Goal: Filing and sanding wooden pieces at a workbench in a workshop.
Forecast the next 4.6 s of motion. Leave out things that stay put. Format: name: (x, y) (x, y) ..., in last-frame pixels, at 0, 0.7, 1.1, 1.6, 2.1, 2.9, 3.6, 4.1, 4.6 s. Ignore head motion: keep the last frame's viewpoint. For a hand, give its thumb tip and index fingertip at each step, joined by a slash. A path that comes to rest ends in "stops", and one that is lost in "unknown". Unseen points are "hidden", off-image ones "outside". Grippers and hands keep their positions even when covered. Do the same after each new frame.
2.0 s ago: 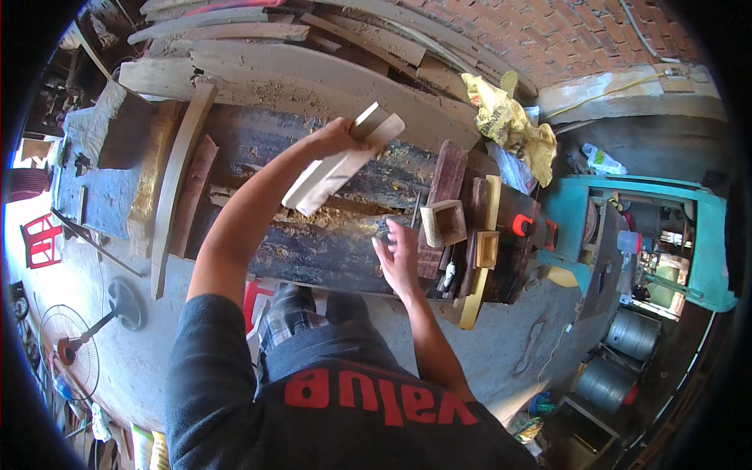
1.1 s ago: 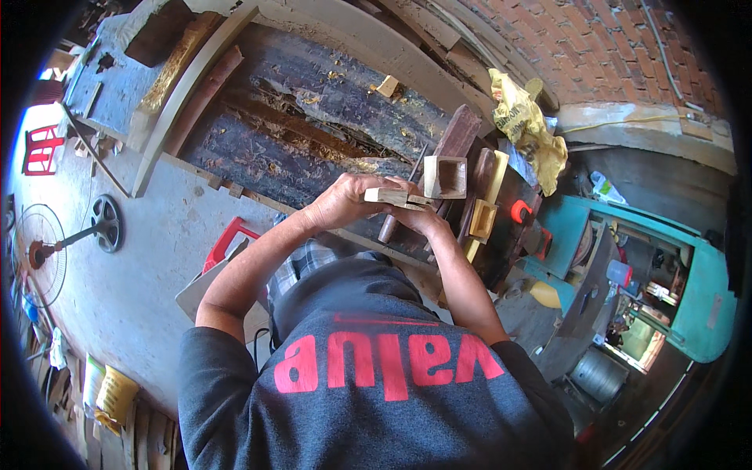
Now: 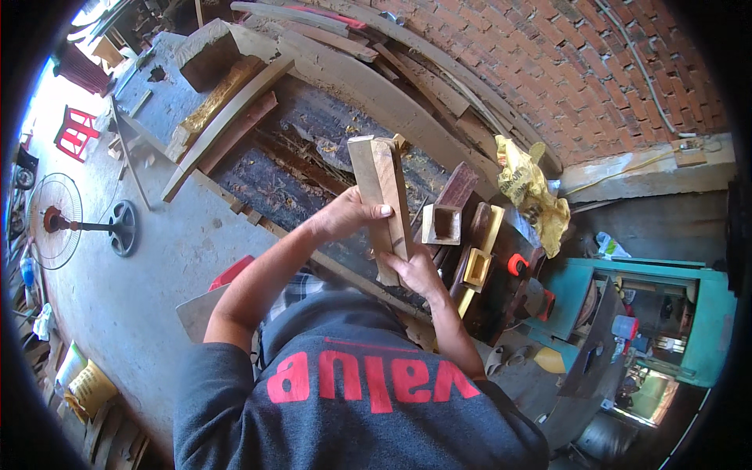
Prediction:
pair of pale wooden strips: (383, 207) (390, 182) (400, 198) (367, 197) (356, 197) (347, 179) (344, 177) (327, 163) (316, 159)
left hand: (390, 212)/(397, 197) (377, 174)/(405, 186) (386, 181)/(415, 197) (370, 168)/(385, 176) (362, 168)/(371, 166) (353, 142)/(355, 132) (355, 128)/(363, 146) (321, 109)/(355, 128) (315, 105)/(347, 126)
right hand: (382, 257)/(382, 247) (369, 244)/(387, 230) (363, 254)/(379, 246) (366, 233)/(370, 230) (382, 232)/(355, 237) (379, 236)/(355, 227) (365, 186)/(352, 187) (305, 196)/(347, 169) (294, 210)/(310, 204)

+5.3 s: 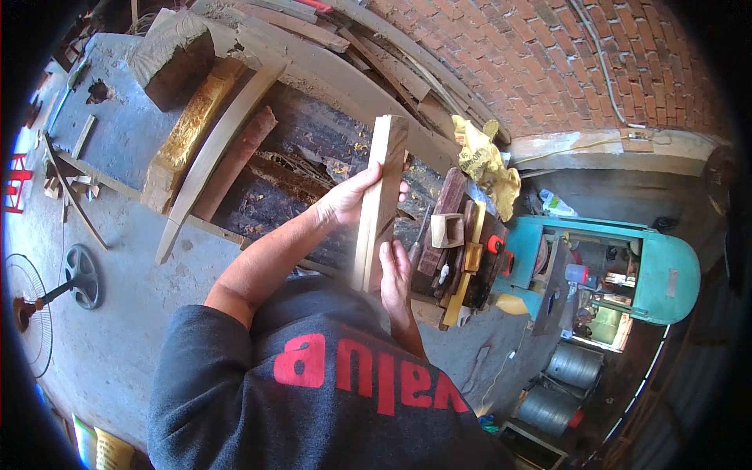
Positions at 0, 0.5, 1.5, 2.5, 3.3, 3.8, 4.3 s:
pair of pale wooden strips: (380, 202) (401, 201) (374, 245) (378, 209) (354, 202) (314, 224) (292, 239)
left hand: (374, 162)/(405, 169) (420, 201)/(428, 181) (382, 270)/(387, 241) (392, 161)/(395, 175) (363, 166)/(364, 179) (319, 219)/(314, 213) (305, 228)/(301, 219)
right hand: (385, 245)/(376, 245) (360, 249)/(368, 235) (341, 252)/(350, 238) (400, 240)/(367, 235) (342, 238)/(345, 239) (319, 265)/(323, 258) (320, 224)/(315, 215)

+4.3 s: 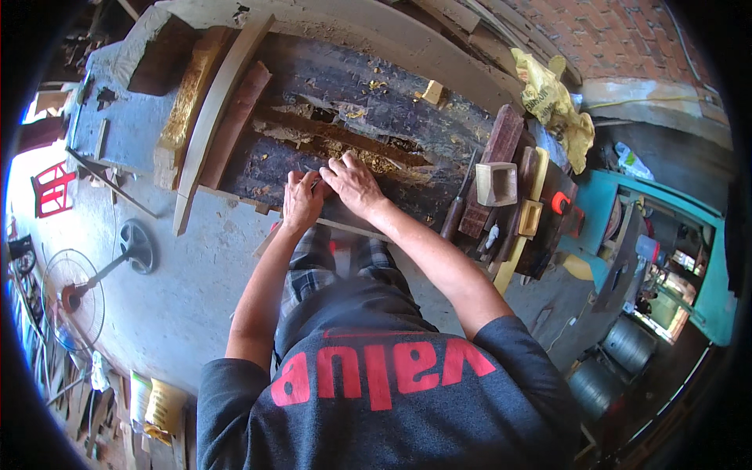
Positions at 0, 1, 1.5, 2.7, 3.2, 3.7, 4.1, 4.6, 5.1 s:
thin-bladed hand saw with pale handle: (493, 231) (493, 231) (497, 228) (372, 187) (373, 182) (362, 169) (360, 167) (373, 182) (372, 193)
left hand: (321, 183)/(317, 174) (323, 173)/(318, 168) (323, 154)/(314, 157) (323, 156)/(316, 165) (323, 156)/(317, 166) (322, 160)/(316, 167) (326, 161)/(320, 167) stops
right hand: (335, 178)/(328, 169) (449, 223)/(458, 213) (490, 224)/(496, 224) (380, 209)/(385, 210) (386, 204)/(388, 202) (377, 199)/(378, 197) (377, 204)/(378, 202) (381, 205)/(383, 204) (378, 210)/(380, 212)

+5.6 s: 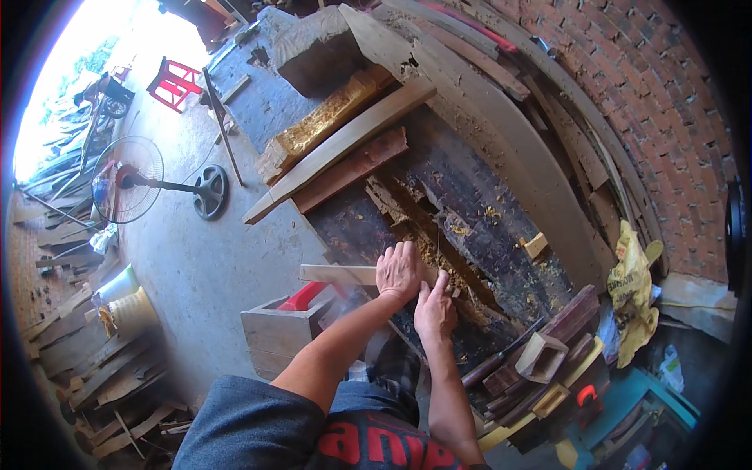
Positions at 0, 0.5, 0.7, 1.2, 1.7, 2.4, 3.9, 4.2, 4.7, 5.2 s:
thin-bladed hand saw with pale handle: (439, 261) (441, 259) (440, 260) (439, 257) (442, 253) (444, 263) (434, 306) (429, 304) (428, 299) (431, 279)
left hand: (418, 256)/(412, 252) (381, 178)/(401, 175) (141, 36)/(246, 7) unknown
right hand: (425, 285)/(442, 276) (421, 276)/(438, 273) (422, 276)/(438, 271) (422, 274)/(439, 269) (424, 271)/(441, 267) (423, 270)/(446, 274) (431, 330)/(435, 327) (428, 330)/(431, 331) (428, 319)/(428, 322) (429, 316)/(429, 316)

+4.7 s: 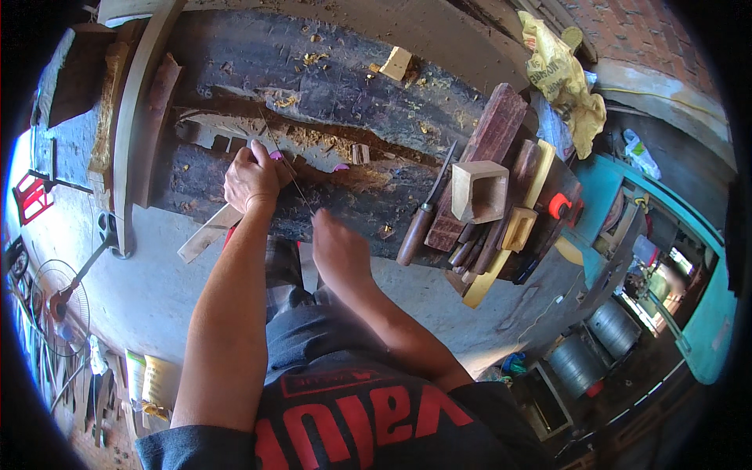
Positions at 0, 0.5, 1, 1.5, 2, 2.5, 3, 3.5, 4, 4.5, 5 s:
thin-bladed hand saw with pale handle: (302, 195) (291, 174) (307, 200) (292, 174) (302, 186) (306, 193) (300, 174) (297, 175) (304, 178) (292, 169) (301, 183)

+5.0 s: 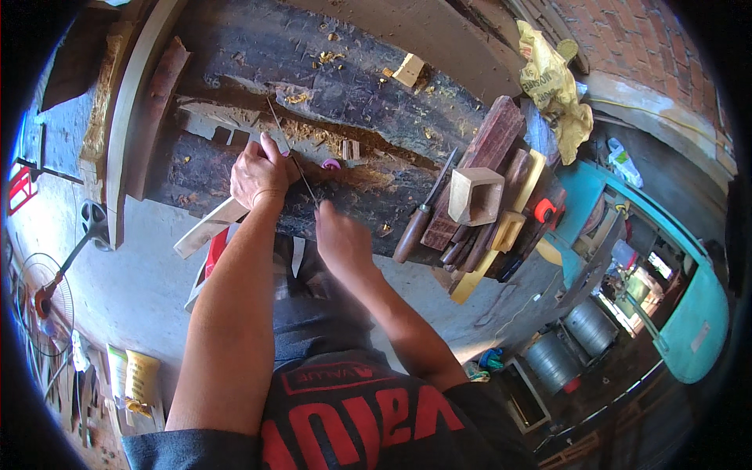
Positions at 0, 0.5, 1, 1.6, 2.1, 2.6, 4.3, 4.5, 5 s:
thin-bladed hand saw with pale handle: (304, 180) (297, 170) (291, 159) (297, 170) (297, 163) (312, 190) (313, 191) (306, 179) (314, 198)
right hand: (315, 204)/(320, 208) (319, 211)/(321, 211) (317, 208)/(317, 206) (322, 213)/(320, 208) (320, 207)/(320, 205) (328, 218)/(328, 214) stops

